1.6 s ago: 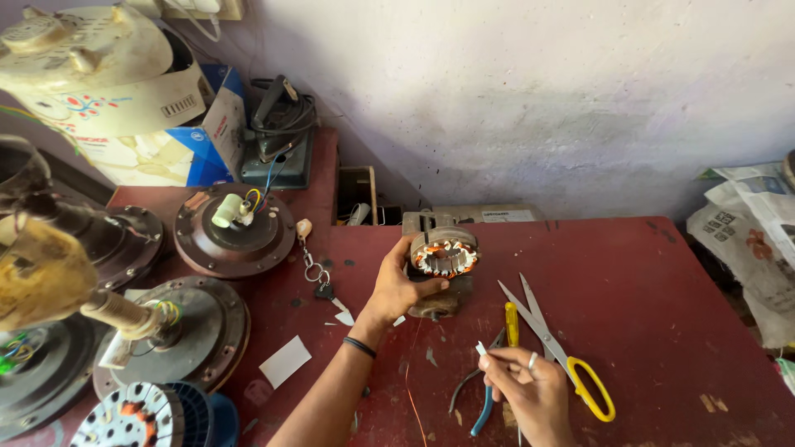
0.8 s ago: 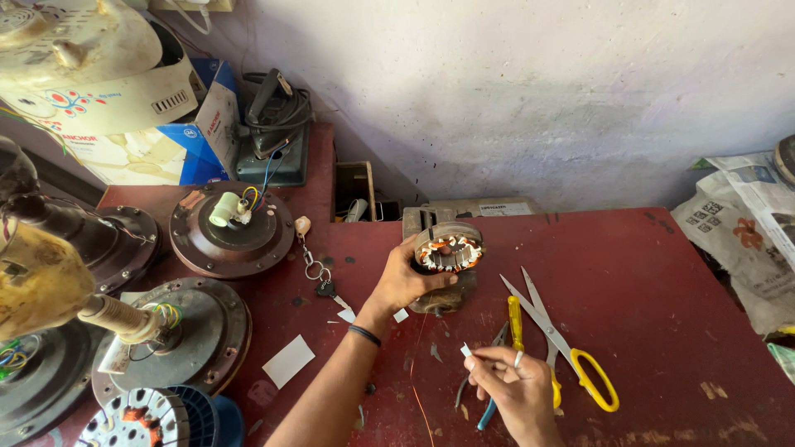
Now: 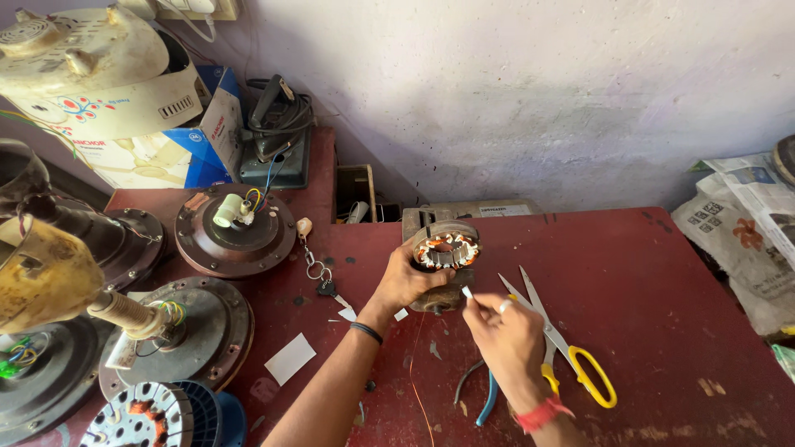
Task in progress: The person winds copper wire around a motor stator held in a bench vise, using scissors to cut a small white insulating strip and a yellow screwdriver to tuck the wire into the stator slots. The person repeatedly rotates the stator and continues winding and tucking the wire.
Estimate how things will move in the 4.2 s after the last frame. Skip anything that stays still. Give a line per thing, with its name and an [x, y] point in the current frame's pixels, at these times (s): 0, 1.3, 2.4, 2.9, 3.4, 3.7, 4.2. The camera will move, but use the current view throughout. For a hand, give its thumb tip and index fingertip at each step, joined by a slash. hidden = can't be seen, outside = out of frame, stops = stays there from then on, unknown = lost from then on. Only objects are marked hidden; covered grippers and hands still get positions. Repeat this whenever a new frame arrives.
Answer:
motor stator with copper windings: [446, 247] [420, 268] [437, 273] [439, 271] [434, 263] [438, 266] [452, 271]
small white insulating strip: [467, 292] [429, 296] [448, 307] [449, 300] [450, 311] [456, 300] [469, 299]
left hand: [452, 276]/[448, 248] [424, 303]/[422, 269] [442, 307]/[439, 275] [445, 305]/[440, 274] [439, 297]/[435, 268] [443, 297]/[439, 269] [456, 298]/[452, 276]
right hand: [471, 305]/[476, 297] [429, 305]/[437, 311] [447, 315]/[453, 305] [451, 308]/[457, 293] [448, 318]/[452, 305] [457, 308]/[461, 294] [471, 302]/[471, 296]

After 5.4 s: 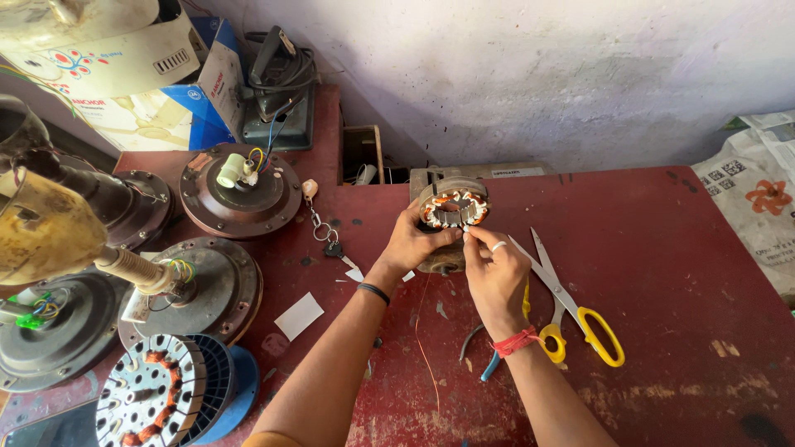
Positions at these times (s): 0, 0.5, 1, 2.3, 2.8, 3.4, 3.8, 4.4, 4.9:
motor stator with copper windings: [455, 206] [446, 197] [436, 186] [411, 196] [361, 178] [352, 183] [344, 205] [352, 165] [360, 164]
small white insulating strip: [466, 228] [455, 216] [442, 205] [413, 218] [353, 196] [346, 201] [332, 229] [356, 184] [363, 181]
left hand: [459, 236]/[455, 210] [450, 226]/[446, 202] [440, 217]/[437, 191] [411, 230]/[411, 201] [358, 210]/[361, 185] [349, 217]/[355, 188] [341, 244]/[345, 211] [354, 199]/[355, 170] [363, 197]/[364, 171]
right hand: [468, 235]/[472, 227] [455, 224]/[460, 215] [444, 214]/[448, 206] [411, 225]/[418, 222] [350, 199]/[358, 198] [345, 210]/[347, 199] [338, 240]/[339, 229] [365, 190]/[382, 173] [370, 185]/[389, 171]

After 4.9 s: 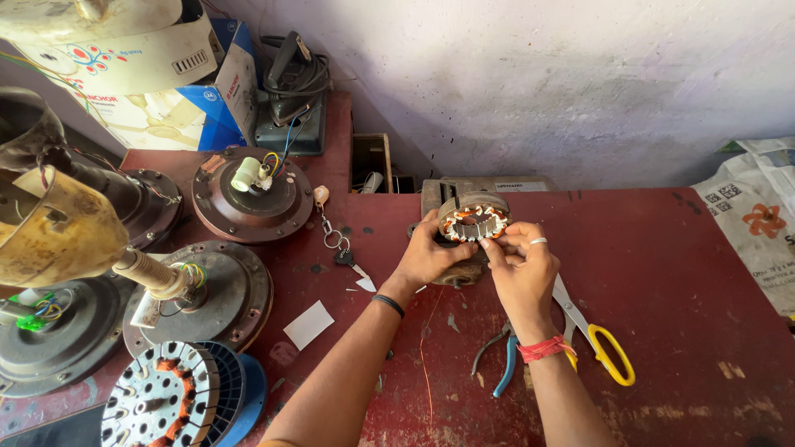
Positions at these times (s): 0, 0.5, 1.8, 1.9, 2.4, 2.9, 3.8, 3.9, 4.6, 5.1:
motor stator with copper windings: [473, 220] [479, 223] [468, 224] [469, 224] [475, 226] [478, 231] [483, 228] stops
right hand: [486, 241]/[506, 230] [490, 242]/[510, 233] [481, 251]/[483, 220] [479, 255]/[482, 223] [483, 255]/[484, 229] [488, 259]/[480, 222] [495, 251]/[485, 227] [491, 248]/[483, 230] [497, 258]/[486, 230] [495, 258]/[488, 229]

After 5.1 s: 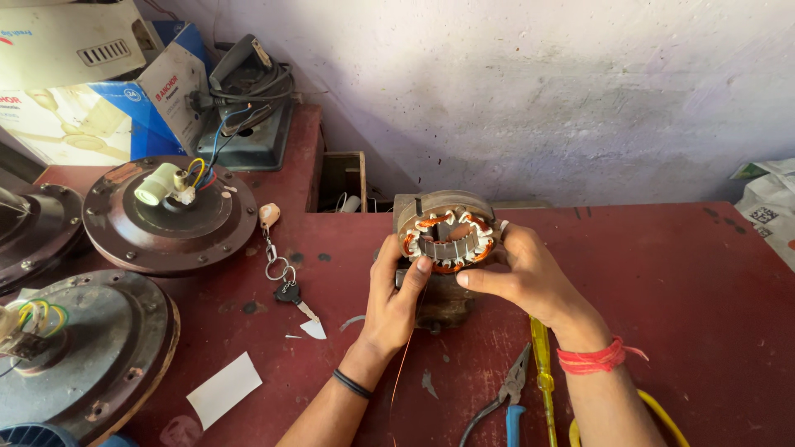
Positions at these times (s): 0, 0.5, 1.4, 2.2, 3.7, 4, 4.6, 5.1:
yellow screwdriver: [543, 375] [543, 375] [543, 375] [543, 375] [567, 261] [542, 289] [540, 301] [526, 298]
left hand: [427, 255]/[427, 249] [429, 254]/[425, 254] [432, 273]/[418, 231] [421, 270]/[417, 235] [414, 272]/[413, 234] [414, 271]/[413, 234] [416, 271]/[415, 240] [428, 275]/[417, 238]
right hand: [464, 277]/[456, 240] [465, 276]/[453, 243] [477, 263]/[475, 205] [501, 313]/[511, 313] [635, 225]/[668, 211] [611, 242]/[632, 235] [635, 249]/[618, 269] [589, 226]/[594, 256]

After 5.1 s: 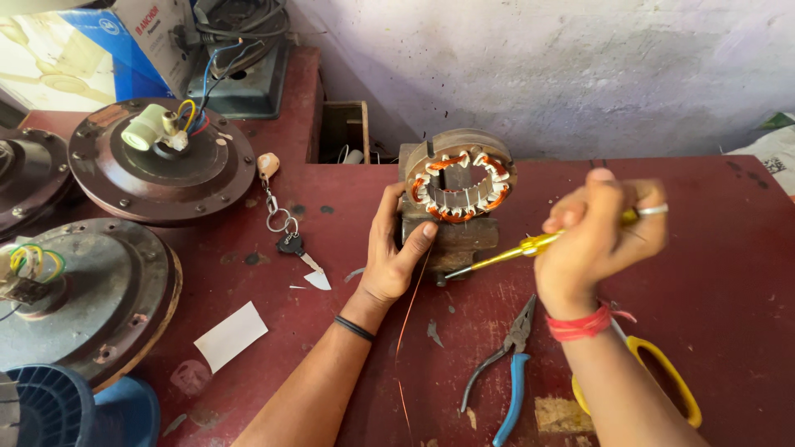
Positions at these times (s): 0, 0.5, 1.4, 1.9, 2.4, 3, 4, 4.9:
yellow screwdriver: [534, 246] [573, 256] [567, 300] stops
left hand: [435, 224]/[424, 188] [433, 221]/[424, 186] [429, 220]/[423, 187] [427, 198]/[422, 145] [415, 178]/[427, 149] [407, 179]/[420, 150] [393, 169]/[414, 152] [398, 180]/[422, 163]
right hand: [603, 174]/[606, 204] [624, 179]/[612, 179] [440, 307]/[482, 321] [440, 293]/[453, 305] [450, 291]/[455, 297] [434, 292]/[459, 299] [502, 169]/[490, 157] [500, 146]/[501, 119]

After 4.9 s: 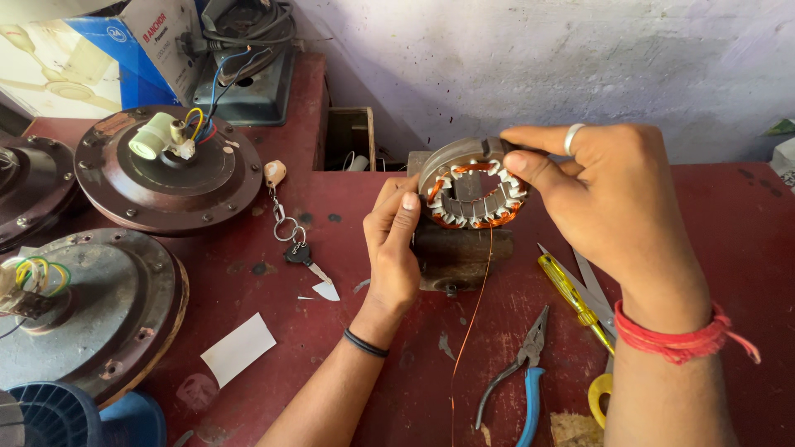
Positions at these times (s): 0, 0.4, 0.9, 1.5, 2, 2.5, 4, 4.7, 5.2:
motor stator with copper windings: [475, 185] [476, 182] [477, 181] [475, 181] [474, 183] [480, 187] [491, 183] [487, 183] [477, 187]
left hand: [412, 192]/[435, 174] [441, 206]/[429, 166] [440, 202]/[429, 162] [426, 196]/[429, 167] [427, 201]/[424, 166] [435, 208]/[431, 171] [449, 206]/[441, 162] [443, 199]/[437, 158] [432, 202]/[427, 163]
right hand: [517, 160]/[518, 132] [517, 180]/[509, 129] [476, 220]/[502, 135] [506, 180]/[493, 138] [510, 170]/[496, 136] [525, 180]/[509, 145] [536, 173]/[519, 147] [536, 164]/[515, 138] [529, 172]/[511, 134]

